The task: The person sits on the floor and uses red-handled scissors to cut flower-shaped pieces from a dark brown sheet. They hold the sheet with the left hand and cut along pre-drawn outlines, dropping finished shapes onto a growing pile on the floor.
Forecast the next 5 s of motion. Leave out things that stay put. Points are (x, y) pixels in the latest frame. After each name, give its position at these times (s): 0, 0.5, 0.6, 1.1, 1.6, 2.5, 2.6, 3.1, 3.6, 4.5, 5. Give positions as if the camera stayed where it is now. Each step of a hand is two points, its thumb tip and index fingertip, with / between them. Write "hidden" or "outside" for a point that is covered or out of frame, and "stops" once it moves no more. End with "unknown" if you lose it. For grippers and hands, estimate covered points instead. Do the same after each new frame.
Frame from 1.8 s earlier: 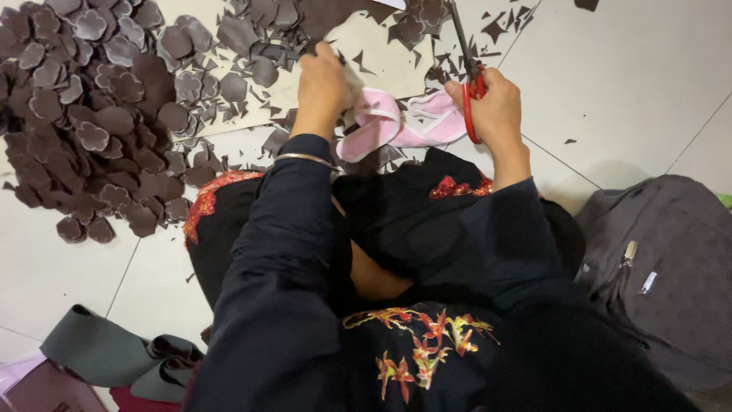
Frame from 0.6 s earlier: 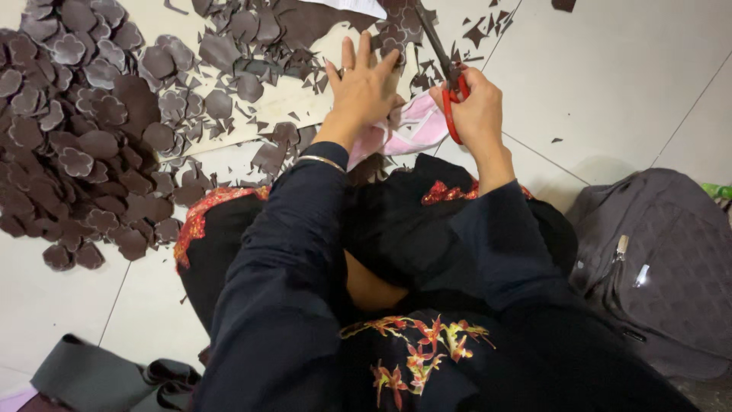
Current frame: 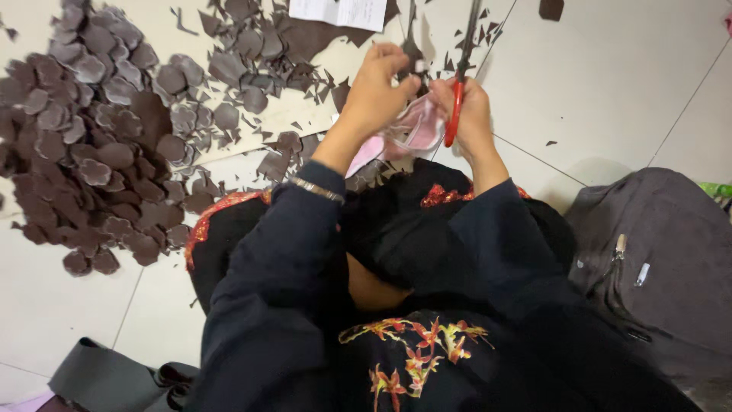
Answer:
red-handled scissors: (461, 73) (463, 78) (464, 81) (430, 98) (405, 119) (420, 107) (420, 107) (422, 105) (426, 105) (425, 105) (418, 106)
dark brown sheet with flower outlines: (412, 62) (406, 76) (406, 69) (335, 21) (369, 37) (399, 51) (399, 51) (398, 51) (395, 51) stops
left hand: (415, 80)/(405, 62) (384, 76)/(357, 84) (389, 73)/(369, 69) (344, 40)/(336, 45) (368, 51)/(363, 50) (401, 72)/(393, 57) (401, 71)/(394, 56) (400, 69)/(393, 54) (396, 67)/(388, 51) (396, 64)/(373, 34) (396, 66)/(373, 39)
right hand: (436, 83)/(438, 86) (428, 98)/(445, 90) (428, 95)/(446, 88) (407, 113)/(405, 103) (388, 135)/(385, 119) (416, 127)/(403, 127) (419, 127)/(406, 130) (424, 124)/(416, 134) (431, 121)/(426, 138) (434, 124)/(427, 139) (427, 121)/(417, 141)

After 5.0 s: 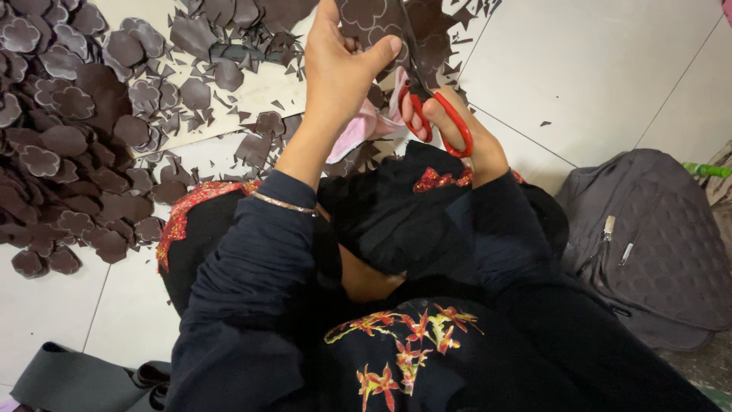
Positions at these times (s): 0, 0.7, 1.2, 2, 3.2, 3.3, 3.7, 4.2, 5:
dark brown sheet with flower outlines: (389, 23) (391, 22) (389, 19) (369, 17) (391, 25) (391, 25) (394, 26) (396, 26) (407, 27)
left hand: (394, 39)/(369, 5) (398, 38)/(369, 2) (397, 36)/outside (395, 35)/outside (395, 50)/(368, 3) (396, 52)/(370, 3) stops
right hand: (431, 105)/(415, 125) (432, 97)/(411, 118) (430, 96)/(418, 120) (433, 95)/(425, 121) (420, 112)/(395, 94) (420, 114)/(395, 94) (422, 106)/(397, 97) (432, 106)/(405, 108) (433, 112)/(421, 120)

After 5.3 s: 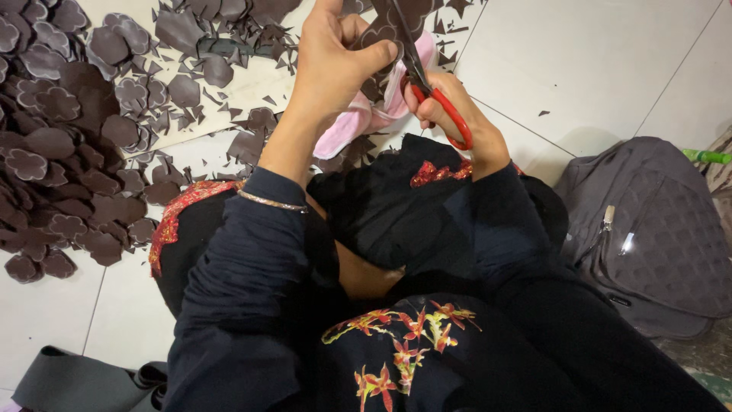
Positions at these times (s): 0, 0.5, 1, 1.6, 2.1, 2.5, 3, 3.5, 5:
red-handled scissors: (421, 82) (424, 83) (426, 82) (429, 87) (422, 91) (432, 70) (436, 66) (447, 57) (404, 89)
dark brown sheet with flower outlines: (398, 18) (401, 19) (404, 20) (406, 25) (326, 25) (326, 25) (326, 25) (326, 25) hidden
small brown flower cutout: hidden hidden hidden hidden (371, 58) (369, 38) (398, 62) (400, 61) (373, 33)
left hand: (390, 49)/outside (390, 50)/(376, 3) (389, 51)/(376, 6) (385, 57)/(380, 23) (379, 71)/(371, 13) (379, 49)/(372, 15) (389, 66)/(395, 37) (389, 66)/(392, 45) (383, 40)/(376, 22)
right hand: (428, 110)/(421, 114) (436, 106)/(430, 115) (436, 107)/(435, 115) (435, 112)/(439, 118) (431, 108)/(433, 126) (429, 85)/(421, 100) (406, 82)/(413, 79) (416, 70)/(417, 74) (407, 102)/(381, 109)

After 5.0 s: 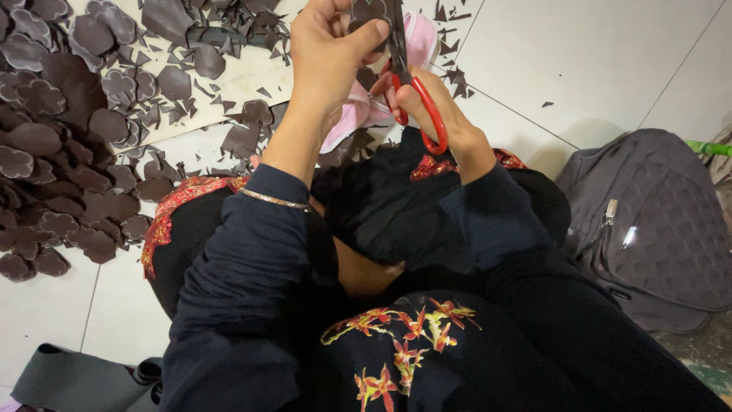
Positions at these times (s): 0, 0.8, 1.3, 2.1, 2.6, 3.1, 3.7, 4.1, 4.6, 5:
red-handled scissors: (404, 76) (407, 73) (402, 69) (408, 71) (422, 60) (412, 67) stops
left hand: (382, 24)/(374, 4) (380, 23)/(373, 5) (373, 10)/(365, 13) (375, 13)/(370, 9) (373, 18)/(371, 17) (383, 24)/(375, 29) (382, 23)/(376, 26) (383, 28)/(376, 34) (384, 29)/(378, 32) (386, 35)/(378, 39)
right hand: (407, 90)/(380, 97) (416, 93)/(410, 111) (407, 86)/(392, 103) (420, 85)/(408, 109) (425, 77)/(401, 83) (418, 88)/(392, 90) (419, 83)/(396, 104) (424, 84)/(389, 105) (429, 82)/(399, 107) (429, 84)/(386, 97)

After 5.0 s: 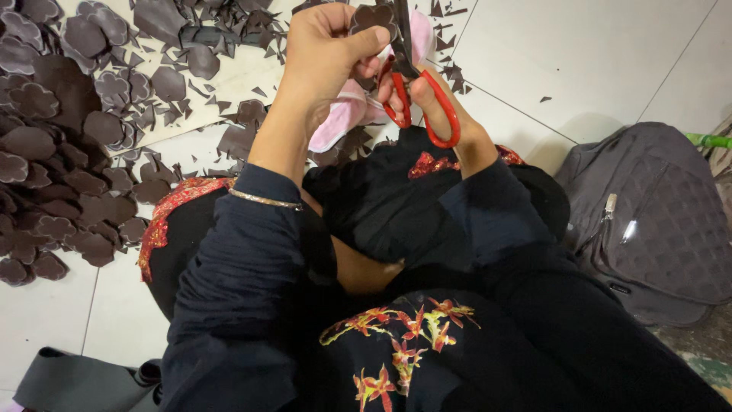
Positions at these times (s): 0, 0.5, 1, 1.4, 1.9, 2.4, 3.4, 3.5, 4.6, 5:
red-handled scissors: (405, 66) (418, 63) (428, 46) (436, 43) (407, 63) (411, 58) (411, 60) (409, 62) (403, 68) (403, 69)
small brown flower cutout: (373, 23) (373, 20) (388, 42) (370, 29) (356, 8) (356, 5) (366, 17) (366, 16) (363, 11) (364, 11)
left hand: (383, 34)/(375, 38) (380, 34)/(375, 37) (383, 50)/(385, 43) (380, 27)/(379, 28) (367, 10)/(362, 6) (369, 14)/outside (369, 19)/(370, 21) (370, 18)/(371, 19) (374, 13)/(371, 13) (373, 13)/(368, 13)
right hand: (427, 85)/(384, 97) (438, 78)/(405, 97) (401, 67)/(402, 58) (409, 63)/(404, 62) (397, 79)/(385, 87) (403, 75)/(391, 78) (397, 79)/(387, 63) (400, 79)/(380, 65) (413, 89)/(387, 95) (415, 87)/(391, 97)

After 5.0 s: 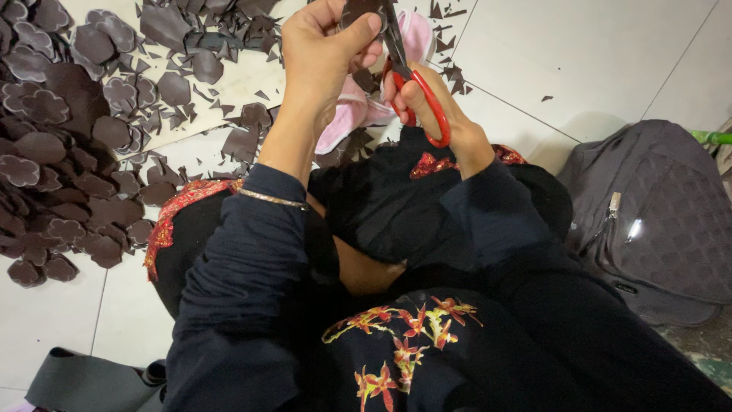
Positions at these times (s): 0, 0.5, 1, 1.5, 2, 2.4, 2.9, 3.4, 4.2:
red-handled scissors: (403, 71) (399, 71) (400, 68) (419, 68) (432, 46) (447, 38) (459, 38) (444, 38) (441, 41)
small brown flower cutout: (364, 15) (368, 17) (368, 15) (364, 24) (391, 45) (403, 55) (395, 37) (390, 38) (358, 41)
left hand: (373, 17)/(368, 17) (375, 19)/(373, 19) (374, 17)/(372, 21) (370, 25)/(366, 27) (389, 56)/(388, 47) (390, 50)/(390, 51) (383, 45)/(379, 38) (379, 36)/(376, 39) (349, 33)/(362, 36)
right hand: (414, 88)/(392, 98) (412, 87)/(387, 100) (416, 83)/(393, 103) (427, 80)/(423, 106) (404, 61)/(410, 62) (419, 51)/(420, 48) (428, 43)/(416, 46) (410, 56)/(407, 51) (410, 54)/(403, 58)

